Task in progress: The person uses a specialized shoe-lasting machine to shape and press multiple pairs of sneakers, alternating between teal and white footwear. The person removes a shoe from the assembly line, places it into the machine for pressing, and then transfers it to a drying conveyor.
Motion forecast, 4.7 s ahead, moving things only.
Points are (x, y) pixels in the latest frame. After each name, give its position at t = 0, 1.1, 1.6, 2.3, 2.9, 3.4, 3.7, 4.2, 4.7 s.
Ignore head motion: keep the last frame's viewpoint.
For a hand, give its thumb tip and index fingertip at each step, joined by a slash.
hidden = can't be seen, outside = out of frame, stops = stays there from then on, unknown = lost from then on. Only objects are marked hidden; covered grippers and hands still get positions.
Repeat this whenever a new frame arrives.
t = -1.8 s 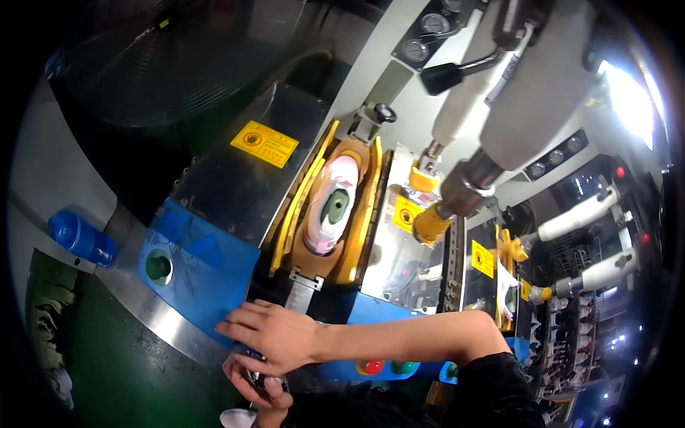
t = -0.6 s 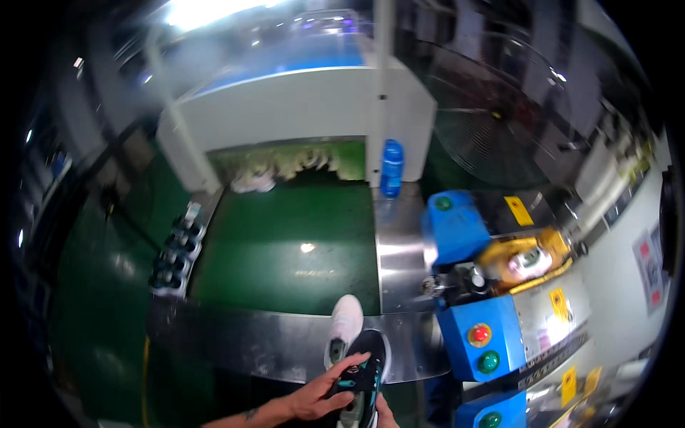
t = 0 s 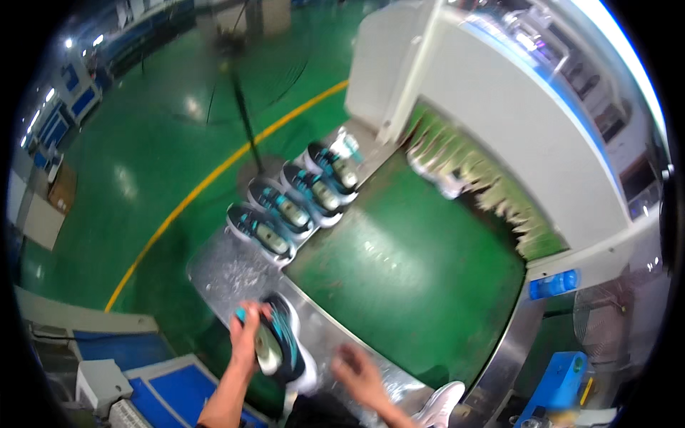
black and teal sneaker: (283, 345) (505, 380) hidden hidden hidden hidden hidden hidden hidden
black and teal sneaker: (260, 233) outside outside hidden hidden hidden hidden hidden hidden
pale pink sneaker: (437, 173) (437, 173) (437, 173) (437, 173) (437, 173) (448, 150) (448, 269) (565, 283) hidden
left hand: (253, 314)/(260, 315) (506, 304)/(490, 334) unknown
right hand: (331, 368)/(339, 352) outside unknown

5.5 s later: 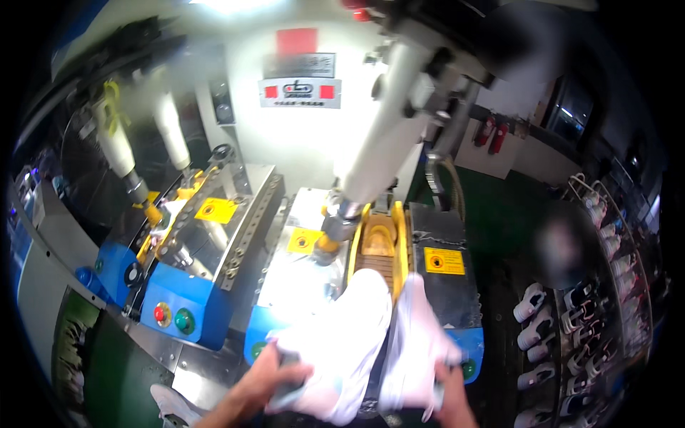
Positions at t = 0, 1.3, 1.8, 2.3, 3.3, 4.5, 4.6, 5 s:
black and teal sneaker: hidden hidden hidden (54, 338) (88, 314) (154, 383) (141, 365) (137, 303)
pale pink sneaker: (177, 407) (177, 407) (177, 407) (174, 404) hidden (159, 399) stops
pale pink sneaker: (332, 348) (206, 396) outside (176, 422) hidden (124, 410) stops
pale pink sneaker: (417, 348) (374, 261) (374, 261) hidden hidden hidden hidden hidden
left hand: (315, 366)/(311, 338) outside outside outside outside (146, 380)/(153, 370) (142, 343)/(140, 332) (181, 238)/(175, 231)
right hand: (431, 364)/(430, 353) (226, 339)/(229, 315) outside (157, 407)/(157, 404) (88, 318)/(81, 311) (168, 411)/(181, 386) (171, 402)/(186, 379) (158, 368)/(181, 341)

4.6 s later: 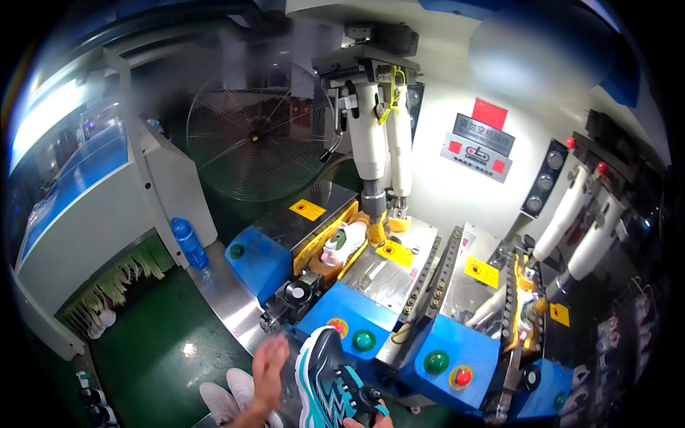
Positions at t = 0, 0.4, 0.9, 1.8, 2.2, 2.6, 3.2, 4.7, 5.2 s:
black and teal sneaker: (334, 385) (329, 317) (321, 265) (325, 245) (325, 245) (325, 245) hidden hidden hidden
pale pink sneaker: (344, 243) (335, 245) (245, 258) (212, 328) (275, 382) outside outside hidden hidden
pale pink sneaker: (218, 403) (218, 403) (218, 403) (218, 403) (218, 403) (218, 403) (212, 415) hidden hidden
left hand: (282, 350)/(277, 336) (332, 252)/(324, 242) (218, 278)/(221, 276) (189, 358)/(188, 352) (248, 421)/(242, 405) outside outside unknown
right hand: (340, 421)/(355, 397) (333, 385)/(360, 360) (340, 264)/(338, 270) (324, 305)/(338, 273) (313, 398)/(318, 364) outside (226, 425)/(239, 408) unknown

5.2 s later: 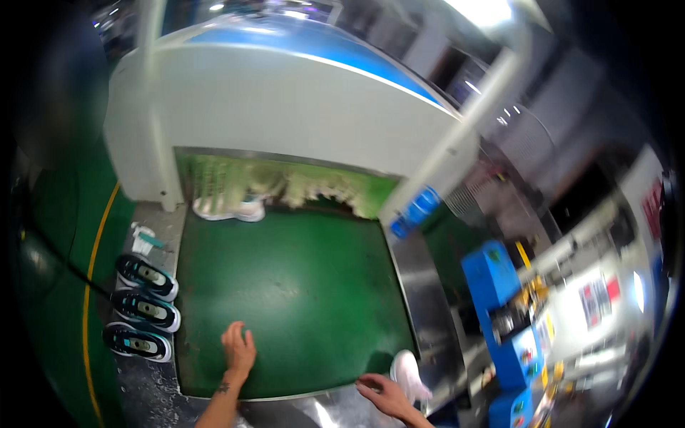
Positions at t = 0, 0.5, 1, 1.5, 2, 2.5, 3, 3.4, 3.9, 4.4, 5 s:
pale pink sneaker: hidden hidden hidden outside outside outside outside outside outside outside (412, 418)
pale pink sneaker: (229, 210) (238, 206) (379, 409) outside outside outside (540, 424) (540, 421) outside outside hidden
left hand: (252, 335)/(246, 326) (226, 345)/(220, 334) (244, 335)/(235, 317) outside/(426, 410) outside/(540, 413) outside/(554, 418) outside outside outside outside outside/(359, 409)
right hand: (358, 389)/(361, 378) (251, 211)/(254, 197) (384, 423)/(393, 408) outside unknown

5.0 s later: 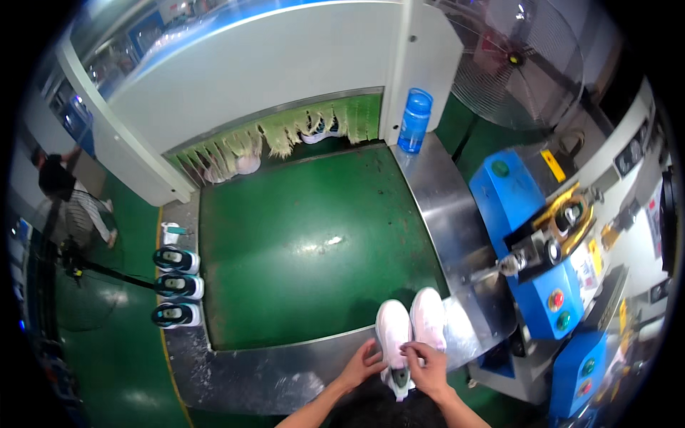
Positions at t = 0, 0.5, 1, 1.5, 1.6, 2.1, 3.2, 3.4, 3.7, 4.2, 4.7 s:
black and teal sneaker: (569, 215) (569, 215) (569, 215) (569, 215) (569, 215) (569, 215) (387, 220) (420, 244) (423, 285) outside outside
black and teal sneaker: (319, 131) (320, 162) (321, 190) (302, 312) (354, 362) (531, 408) (559, 269) (562, 274) (560, 273) (560, 273) hidden
pale pink sneaker: (394, 345) (378, 350) (361, 354) (346, 358) stops
left hand: (384, 360)/(374, 338) (263, 297)/(256, 286) (256, 284)/(250, 272) (284, 328)/(326, 329) (329, 362)/(364, 353) (545, 312)/(545, 286) (353, 276)/(346, 259) (381, 295)/(374, 275) (374, 315)/(375, 296) outside outside
right hand: (410, 349)/(408, 345) (329, 155)/(314, 139) (365, 202)/(359, 174) (367, 393)/(416, 356) (364, 427)/(411, 396) outside (562, 262)/(578, 274) (566, 262)/(579, 277) (537, 354)/(568, 333) outside outside

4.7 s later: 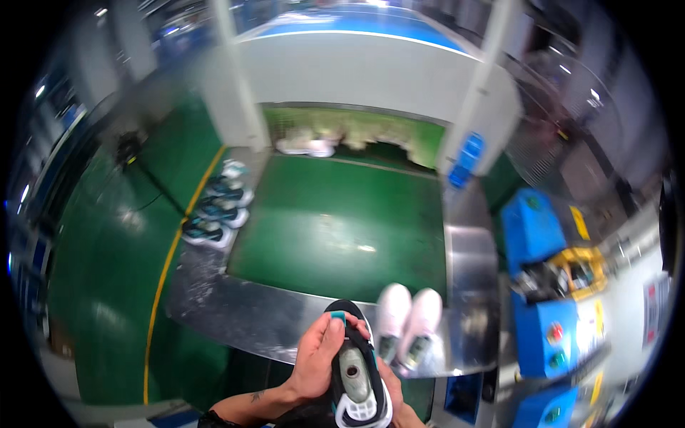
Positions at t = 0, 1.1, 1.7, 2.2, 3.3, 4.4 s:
black and teal sneaker: (208, 233) (251, 257) hidden hidden hidden hidden
black and teal sneaker: (355, 366) (205, 281) outside hidden hidden hidden
pale pink sneaker: (306, 147) (306, 147) (306, 147) (306, 147) (306, 147) (331, 220)
left hand: (338, 319)/(361, 320) (199, 294)/(196, 294) outside unknown
right hand: (378, 358)/(346, 357) (275, 280)/(285, 272) outside unknown

